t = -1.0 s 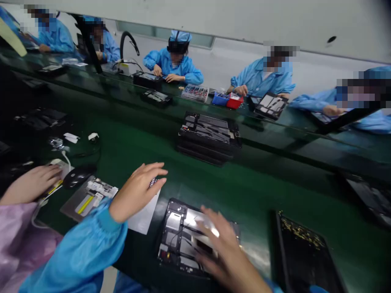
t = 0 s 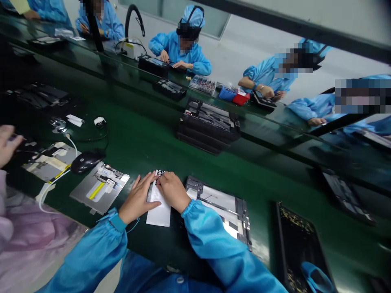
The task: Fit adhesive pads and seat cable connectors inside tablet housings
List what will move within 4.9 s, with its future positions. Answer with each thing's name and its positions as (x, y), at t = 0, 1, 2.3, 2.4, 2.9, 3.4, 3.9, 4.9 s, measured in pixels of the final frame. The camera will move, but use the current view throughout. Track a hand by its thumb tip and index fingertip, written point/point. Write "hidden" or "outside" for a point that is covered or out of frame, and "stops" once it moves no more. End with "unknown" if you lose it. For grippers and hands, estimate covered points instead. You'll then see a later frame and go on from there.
left hand: (158, 201)/(156, 172) (202, 227)/(204, 230) (207, 224)/(206, 231) (211, 220)/(208, 225) (208, 227)/(210, 224) (207, 223)/(208, 224) (208, 226)/(208, 228) (209, 225)/(208, 227)
right hand: (158, 183)/(157, 185) (231, 259)/(228, 256) (229, 247)/(225, 244) (228, 246)/(225, 243) (215, 235)/(213, 232) (213, 232)/(210, 231) (213, 231)/(211, 230) (218, 235)/(215, 229)

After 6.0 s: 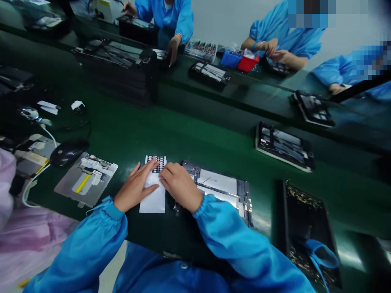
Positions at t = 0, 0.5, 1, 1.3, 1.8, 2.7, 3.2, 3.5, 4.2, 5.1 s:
open tablet housing: (215, 194) (215, 194) (215, 194) (215, 194) (215, 194) (215, 194) (215, 194) (215, 194) (217, 192) (219, 165)
open tablet housing: (284, 146) (284, 146) (284, 146) (284, 146) (284, 146) (284, 146) (284, 146) (284, 146) (284, 146) (223, 118)
left hand: (157, 183)/(157, 158) (158, 181)/(154, 153) (221, 226)/(226, 225) (233, 222)/(232, 222) (235, 221)/(235, 223) (237, 221)/(236, 223) (236, 221)/(234, 222) (236, 220)/(235, 221) (199, 189)/(193, 170) (199, 115)/(194, 111)
right hand: (163, 179)/(161, 179) (165, 171)/(164, 171) (252, 237)/(247, 235) (244, 229)/(235, 224) (242, 229)/(232, 221) (245, 228)/(241, 224) (247, 229)/(245, 224) (245, 230)/(242, 222) (251, 214)/(258, 196) (247, 133)/(249, 132)

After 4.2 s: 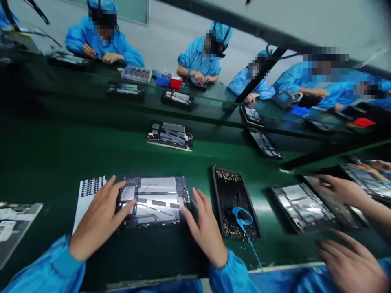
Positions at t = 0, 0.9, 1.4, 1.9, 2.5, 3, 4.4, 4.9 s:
open tablet housing: (154, 201) (154, 174) stops
open tablet housing: (170, 135) (158, 132) (153, 153) (155, 234) (155, 221) stops
left hand: (134, 204)/(130, 187) (136, 135)/(133, 132) (118, 164)/(120, 153) (108, 265)/(117, 238) (98, 209)/(96, 187) (96, 210)/(98, 195) (143, 255)/(146, 256) (147, 253)/(147, 251)
right hand: (184, 211)/(188, 193) (179, 142)/(182, 140) (188, 158)/(187, 156) (193, 237)/(195, 223) (104, 197)/(105, 198) (119, 219)/(118, 223) (151, 256)/(150, 253) (161, 258)/(156, 254)

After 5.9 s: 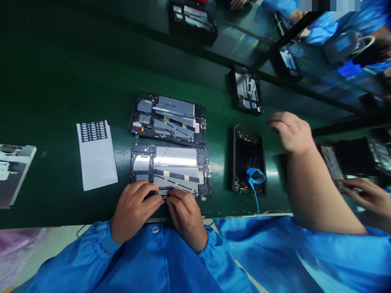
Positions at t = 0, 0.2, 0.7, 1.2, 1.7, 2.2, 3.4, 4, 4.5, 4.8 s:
left hand: (160, 200)/(160, 201) (160, 198)/(159, 197) (102, 170)/(106, 157) (98, 159)/(84, 132) (104, 174)/(99, 153) (147, 204)/(150, 185) (178, 193)/(180, 194) (180, 192)/(179, 192) stops
right hand: (171, 203)/(165, 199) (171, 207)/(166, 199) (155, 200)/(149, 192) (103, 141)/(104, 144) (199, 178)/(196, 177) (198, 191)/(195, 192) (187, 197)/(180, 191) (193, 197)/(189, 193) (191, 195)/(188, 192) (192, 195)/(187, 191)

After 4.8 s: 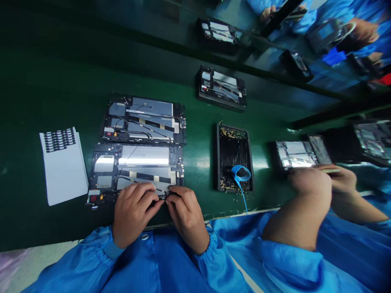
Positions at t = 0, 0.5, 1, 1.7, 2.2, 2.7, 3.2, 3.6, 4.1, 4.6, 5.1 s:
open tablet housing: (137, 173) (137, 173) (137, 173) (139, 187) (136, 121) (128, 121) stops
open tablet housing: (222, 88) (222, 88) (222, 88) (222, 88) (222, 88) (222, 88) (176, 63) (165, 13) (153, 191) (152, 179) (152, 179)
left hand: (159, 197)/(158, 201) (160, 197)/(157, 197) (151, 207)/(161, 200) (110, 214)/(86, 186) (112, 144)/(91, 103) (92, 135)/(58, 74) (163, 51)/(158, 47) (90, 10)/(99, 19) (104, 235)/(103, 201) (64, 172)/(39, 141) (67, 170)/(40, 141)
right hand: (171, 202)/(165, 199) (172, 204)/(166, 201) (168, 210)/(162, 200) (170, 210)/(176, 195) (166, 148)/(173, 123) (175, 113)/(179, 92) (197, 79)/(201, 79) (220, 36)/(209, 51) (188, 190)/(187, 182) (59, 168)/(63, 169) (48, 156)/(51, 155)

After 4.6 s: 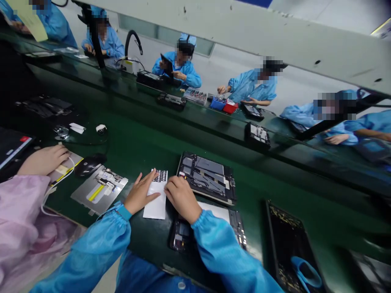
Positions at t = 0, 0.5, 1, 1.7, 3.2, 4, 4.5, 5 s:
left hand: (159, 191)/(158, 169) (159, 191)/(157, 169) (165, 200)/(163, 174) (164, 198)/(164, 175) (204, 249)/(206, 253) (204, 248)/(205, 252) (205, 248)/(206, 247) (168, 215)/(170, 210)
right hand: (166, 189)/(165, 189) (157, 178)/(156, 177) (173, 197)/(171, 194) (184, 188)/(180, 187) (217, 260)/(212, 253) (215, 257)/(211, 252) (215, 263)/(212, 252) (209, 264)/(204, 251)

